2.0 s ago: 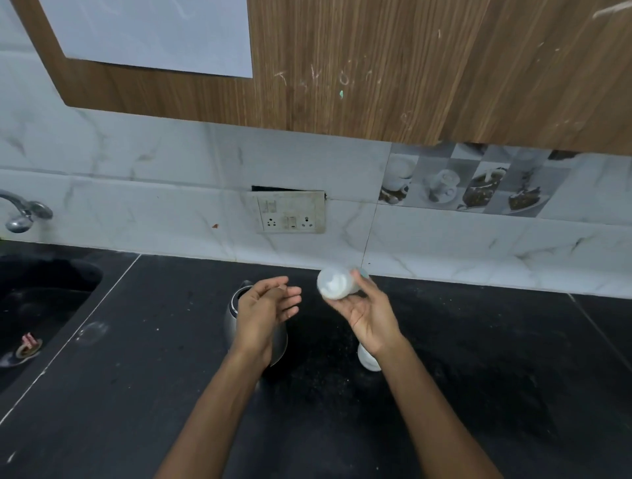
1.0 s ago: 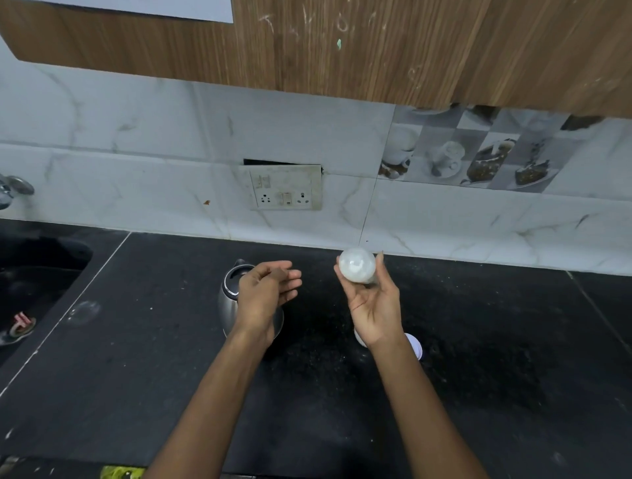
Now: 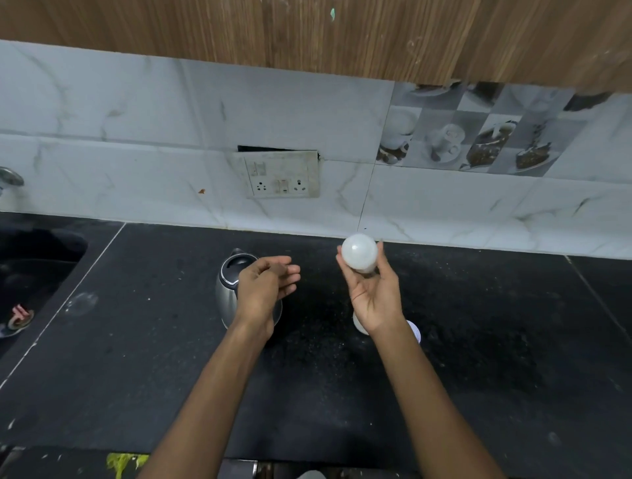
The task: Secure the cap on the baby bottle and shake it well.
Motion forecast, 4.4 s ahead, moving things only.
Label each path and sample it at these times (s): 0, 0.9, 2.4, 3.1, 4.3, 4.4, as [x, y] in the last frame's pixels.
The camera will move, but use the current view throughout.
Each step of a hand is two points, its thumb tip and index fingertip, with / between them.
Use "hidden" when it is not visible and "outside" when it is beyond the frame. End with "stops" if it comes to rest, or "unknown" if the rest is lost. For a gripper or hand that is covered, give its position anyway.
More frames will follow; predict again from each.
baby bottle with blue collar: [359, 254] [340, 273] [348, 250] [345, 270] [337, 262] [346, 253]
left hand: [283, 270]/[290, 263] [274, 273]/[281, 265] [290, 277]/[299, 272] [283, 277]/[291, 269] [279, 270]/[287, 261] [280, 268]/[287, 260]
right hand: [372, 246]/[354, 247] [354, 249]/[341, 251] [338, 251]/[366, 224] [346, 267]/[368, 233] [335, 258]/[355, 226] [347, 246]/[367, 227]

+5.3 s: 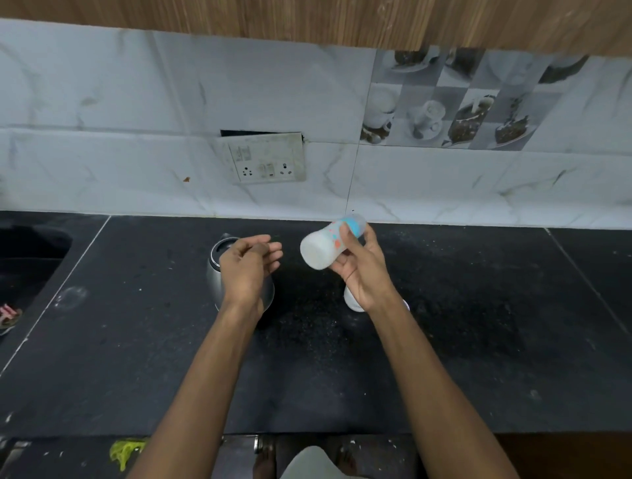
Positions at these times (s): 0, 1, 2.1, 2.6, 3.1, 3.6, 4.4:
baby bottle with blue collar: [332, 242] [324, 259] [340, 245] [336, 241] [342, 236] [343, 233] [347, 230]
right hand: [334, 236]/[344, 220] [327, 250]/[337, 222] [346, 231]/[356, 220] [342, 227]/[355, 207] [342, 233]/[356, 211] [352, 219]/[337, 222] [344, 228]/[359, 211]

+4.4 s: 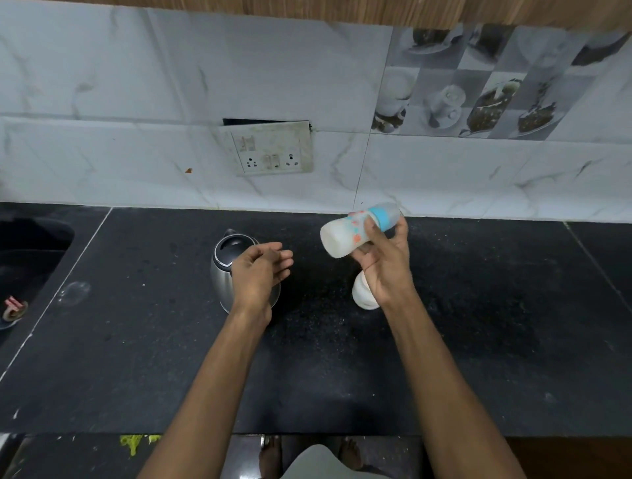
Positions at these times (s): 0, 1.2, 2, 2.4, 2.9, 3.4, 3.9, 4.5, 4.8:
baby bottle with blue collar: [358, 229] [355, 243] [344, 245] [353, 241] [349, 251] [364, 226] [350, 238] [356, 235] [349, 239]
left hand: [276, 257]/[283, 249] [285, 264]/[292, 255] [285, 254]/[292, 248] [285, 254]/[291, 248] [289, 256]/[295, 250] [291, 258]/[296, 251] [288, 256]/[294, 247] stops
right hand: [356, 228]/[372, 209] [363, 234]/[358, 228] [343, 236]/[367, 208] [348, 238]/[375, 212] [349, 242]/[372, 217] [360, 224]/[385, 202] [347, 228]/[367, 200] [353, 227]/[372, 201] [349, 224]/[370, 195]

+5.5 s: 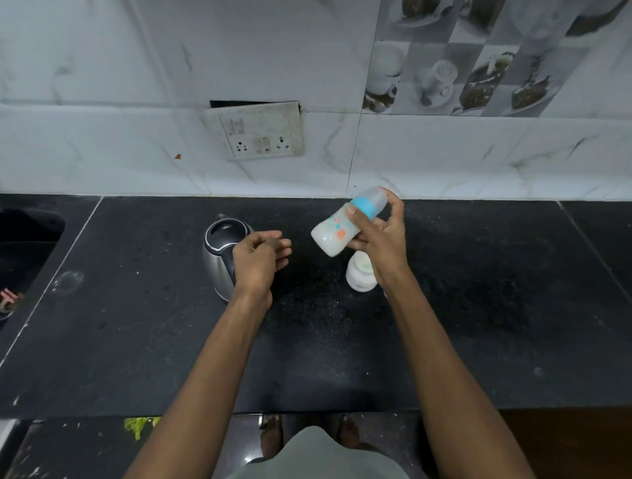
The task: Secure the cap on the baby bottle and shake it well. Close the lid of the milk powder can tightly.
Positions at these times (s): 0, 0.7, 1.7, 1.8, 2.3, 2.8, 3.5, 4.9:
baby bottle with blue collar: [348, 222] [323, 257] [309, 265] stops
round lavender lid: [396, 289] [396, 289] [396, 289] [396, 289] [396, 289] [396, 289] [399, 286] [415, 248]
left hand: [274, 245]/[280, 237] [268, 249]/[273, 243] [270, 276]/[277, 271] [271, 277]/[278, 272] [281, 278]/[287, 273] [310, 276]/[313, 272] [386, 285]/[349, 250] [383, 276]/[355, 249]
right hand: [345, 215]/[367, 197] [309, 264]/[326, 234] [296, 277]/[311, 252] [295, 277]/[309, 252] [296, 281]/[310, 253] [350, 290]/[345, 279] [397, 291]/[401, 270] [422, 240]/[412, 242]

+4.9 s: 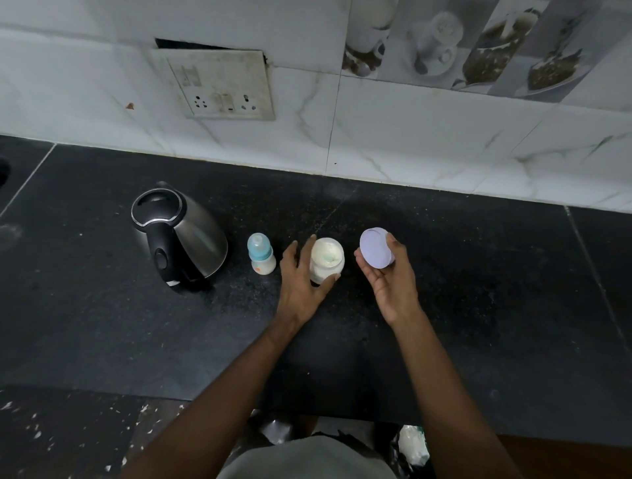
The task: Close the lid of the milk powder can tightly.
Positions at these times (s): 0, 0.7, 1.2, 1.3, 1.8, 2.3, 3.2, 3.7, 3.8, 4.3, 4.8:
round lavender lid: [376, 248] [343, 292] [338, 287] [341, 280] [329, 248] [325, 254] stops
left hand: [336, 274]/[312, 239] [334, 275]/[316, 246] stops
right hand: [385, 241]/[376, 240] [335, 309]/[333, 254] [329, 302]/[328, 250] [328, 295]/[337, 240] [336, 271]/[323, 224] [331, 269]/[316, 237] [319, 249]/[341, 240] [313, 259]/[333, 234] [317, 244]/[345, 246] [313, 261]/[326, 237] [320, 268]/[321, 238]

